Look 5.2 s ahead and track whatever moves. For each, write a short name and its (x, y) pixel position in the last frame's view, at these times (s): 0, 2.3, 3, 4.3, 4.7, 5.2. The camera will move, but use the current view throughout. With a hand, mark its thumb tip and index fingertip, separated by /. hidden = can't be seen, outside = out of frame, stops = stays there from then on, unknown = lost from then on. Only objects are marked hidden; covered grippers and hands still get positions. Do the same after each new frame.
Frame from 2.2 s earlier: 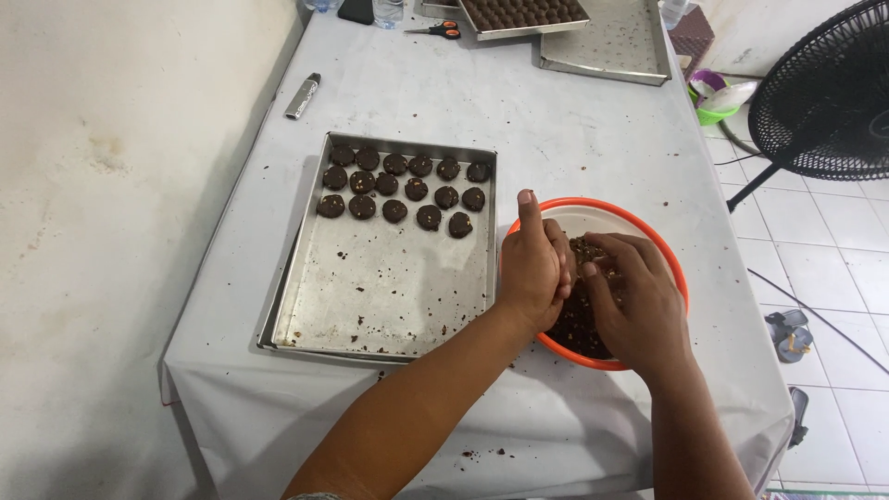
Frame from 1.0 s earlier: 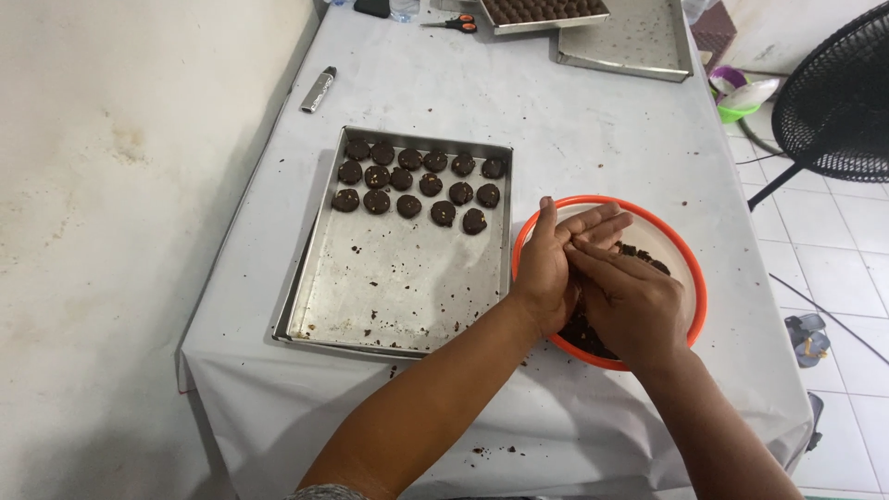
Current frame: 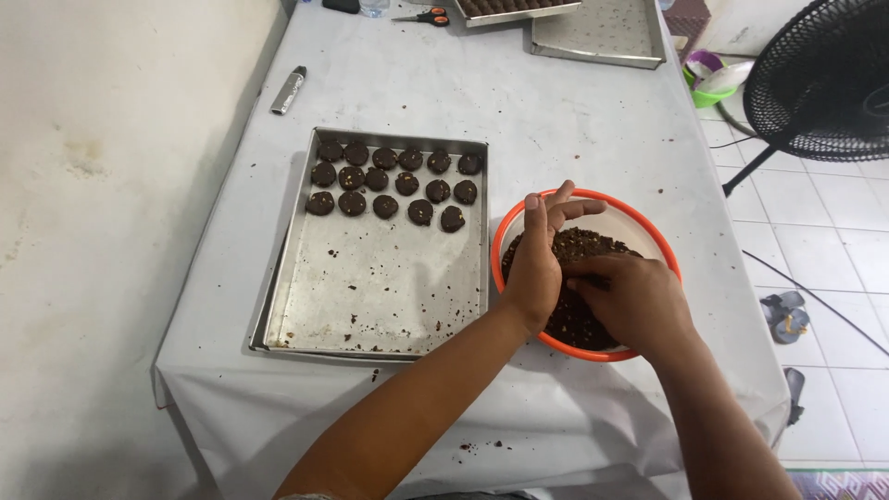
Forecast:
left hand: (532, 198)/(608, 198) outside (394, 380)/(412, 391) (448, 300)/(462, 308) (457, 282)/(468, 289) (458, 278)/(467, 283)
right hand: (579, 285)/(571, 274) (569, 282)/(562, 272) (622, 314)/(615, 269) (592, 274)/(579, 254) (592, 282)/(576, 275) (596, 292)/(583, 281)

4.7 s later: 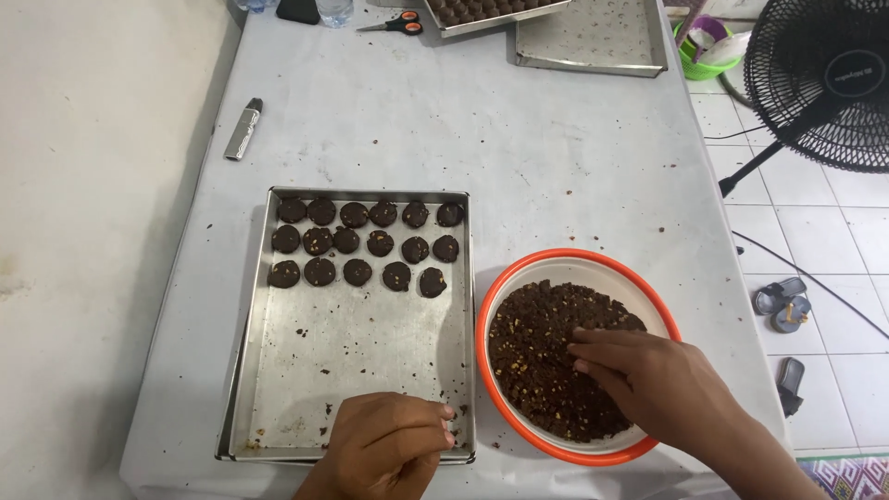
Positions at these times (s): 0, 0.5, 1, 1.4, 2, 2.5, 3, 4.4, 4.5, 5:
small chocolate cookie dough ball: hidden hidden hidden (542, 320) hidden hidden (576, 351) (581, 354) (582, 357) hidden
left hand: (432, 425)/(445, 442) (434, 416)/(443, 431) (472, 392)/(477, 386) (508, 309)/(533, 299) (545, 292)/(549, 391) (576, 315)/(543, 398) (567, 327)/(581, 313) (570, 319)/(586, 347) (566, 321)/(586, 349) (586, 333)/(594, 369)
right hand: (587, 369)/(569, 355) (592, 372)/(578, 354) (583, 335)/(571, 318) (559, 354)/(551, 336) (598, 412)/(584, 400) (613, 373)/(607, 359) (599, 361)/(610, 320) (604, 361)/(618, 321) (604, 363)/(618, 324) (602, 363)/(606, 320)

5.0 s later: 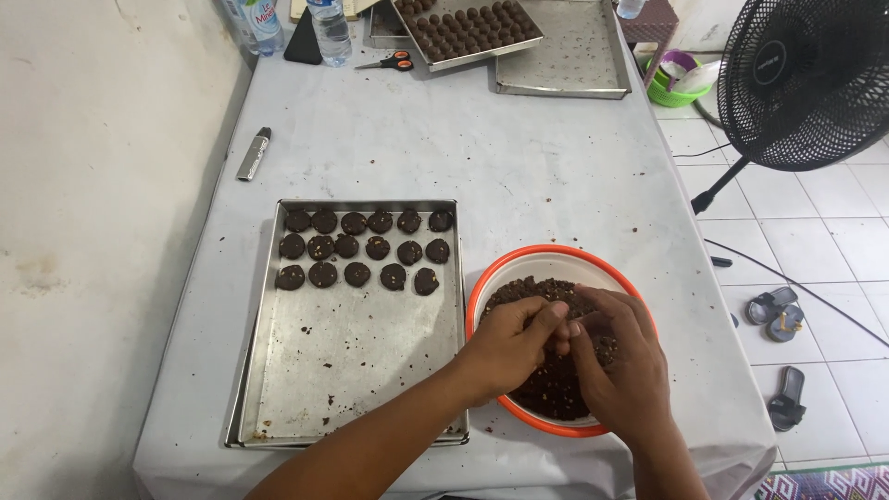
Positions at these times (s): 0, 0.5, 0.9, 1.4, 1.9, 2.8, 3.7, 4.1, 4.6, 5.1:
left hand: (562, 302)/(571, 336) (546, 292)/(524, 345) (555, 300)/(528, 349) (558, 299)/(533, 352) (530, 298)/(551, 305) (536, 286)/(552, 319) (437, 397)/(418, 300) (441, 282)/(511, 246) (428, 273)/(506, 241) (445, 262)/(525, 224)
right hand: (579, 330)/(579, 291) (569, 329)/(569, 291) (567, 331)/(558, 296) (569, 331)/(558, 294) (565, 325)/(565, 287) (599, 339)/(584, 295) (456, 405)/(429, 303) (427, 470)/(378, 380) (453, 407)/(424, 301) (468, 418)/(436, 305)

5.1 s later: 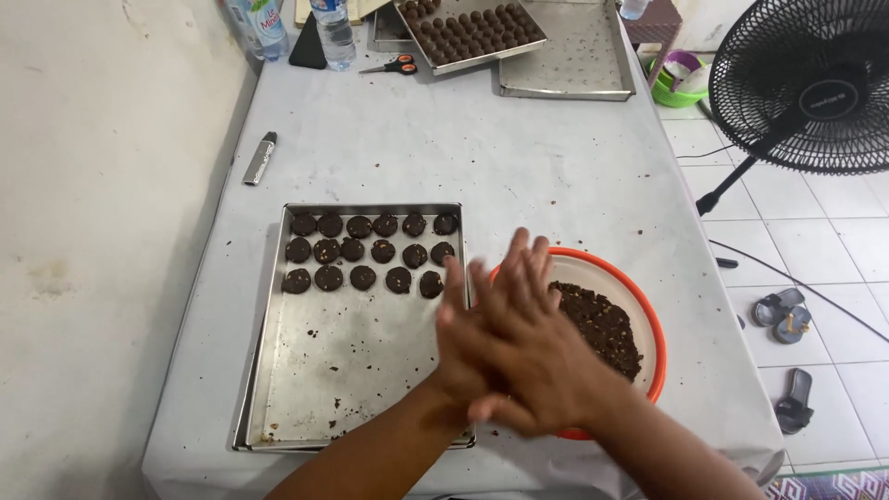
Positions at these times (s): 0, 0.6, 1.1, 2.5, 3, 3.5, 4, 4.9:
small chocolate cookie dough ball: hidden (512, 325) hidden (496, 349) (510, 323) (627, 298) (593, 309) (573, 308)
left hand: (450, 264)/(529, 226) (468, 261)/(532, 248) (489, 270)/(547, 251) (458, 280)/(529, 292) (438, 271)/(504, 240) (579, 333)/(591, 272) (582, 328)/(583, 298) (557, 320)/(567, 300)
right hand: (474, 419)/(442, 307) (542, 297)/(533, 241) (533, 347)/(516, 341) (513, 364)/(497, 348) (521, 341)/(514, 317) (652, 312)/(649, 293) (614, 325)/(610, 307) (626, 319)/(618, 319)

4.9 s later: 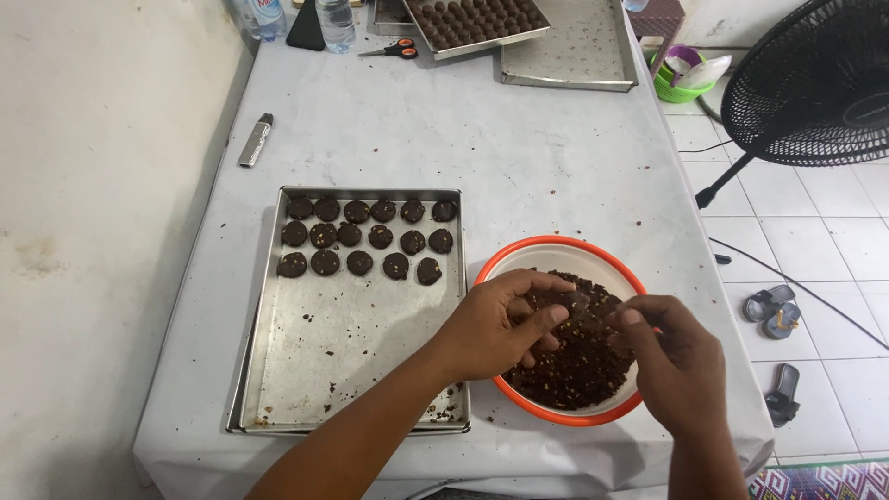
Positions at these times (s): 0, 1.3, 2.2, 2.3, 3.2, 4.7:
small chocolate cookie dough ball: (579, 303) (608, 313) (563, 338) (560, 340) (560, 332) (503, 333)
left hand: (563, 314)/(573, 294) (546, 496)/(592, 481) (557, 352)/(569, 323) (553, 354)/(567, 324) (553, 358)/(556, 320) (462, 254)/(523, 273)
right hand: (631, 314)/(622, 315) (606, 330)/(610, 302) (582, 358)/(577, 333) (584, 359)/(577, 338) (577, 350)/(582, 333) (528, 369)/(511, 329)

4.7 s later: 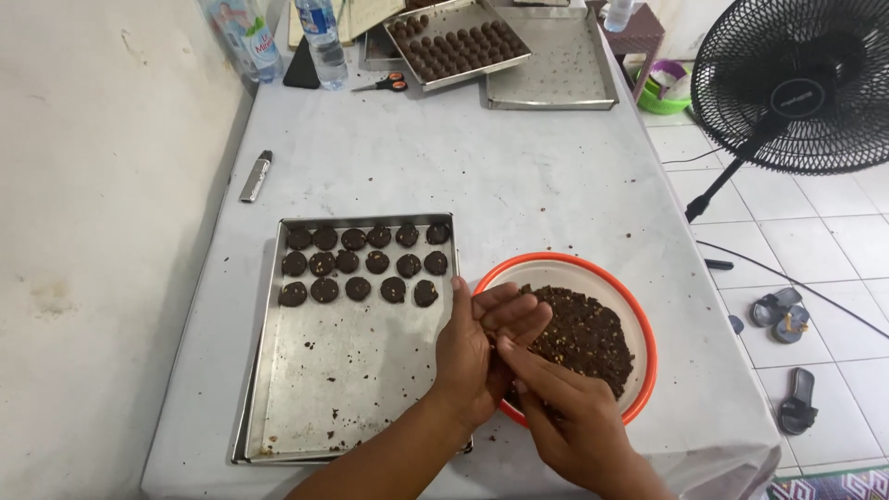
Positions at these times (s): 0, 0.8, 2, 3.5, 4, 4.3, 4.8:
small chocolate cookie dough ball: (497, 353) (523, 360) hidden hidden (398, 375) stops
left hand: (454, 278)/(514, 292) (476, 286)/(519, 279) (431, 290)/(508, 256) (322, 329)/(408, 267) (320, 314)/(397, 262) (321, 311)/(393, 263) (333, 312)/(404, 261)
right hand: (523, 386)/(504, 348) (530, 415)/(536, 361) (495, 494)/(466, 420) (406, 427)/(403, 327) (427, 381)/(462, 282) (417, 454)/(407, 405) (406, 424)/(383, 380)

